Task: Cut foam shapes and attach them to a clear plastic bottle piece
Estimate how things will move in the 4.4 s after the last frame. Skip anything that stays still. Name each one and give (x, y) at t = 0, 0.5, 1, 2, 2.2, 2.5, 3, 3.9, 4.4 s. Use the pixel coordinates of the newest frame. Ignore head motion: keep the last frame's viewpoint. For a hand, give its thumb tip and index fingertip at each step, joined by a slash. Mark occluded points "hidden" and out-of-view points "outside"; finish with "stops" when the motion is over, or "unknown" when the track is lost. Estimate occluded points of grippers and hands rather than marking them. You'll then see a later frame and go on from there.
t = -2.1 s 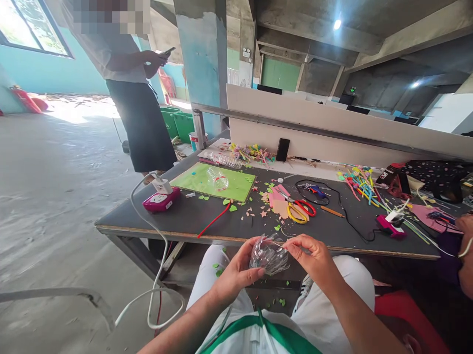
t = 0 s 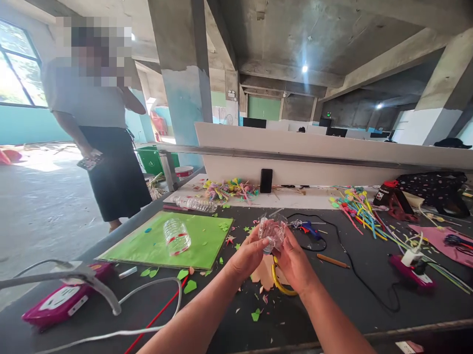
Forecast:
clear plastic bottle top with cut strips: (271, 234) (279, 233) (282, 233) (280, 236) (279, 236) (278, 238) (280, 238) (280, 239) (279, 243)
left hand: (268, 240)/(272, 222) (271, 236)/(272, 223) (278, 242)/(274, 244) (271, 244)/(272, 236) (270, 243)/(268, 236) (274, 247)/(274, 242) (272, 245)/(273, 240) (273, 247)/(270, 250) (273, 246)/(268, 251)

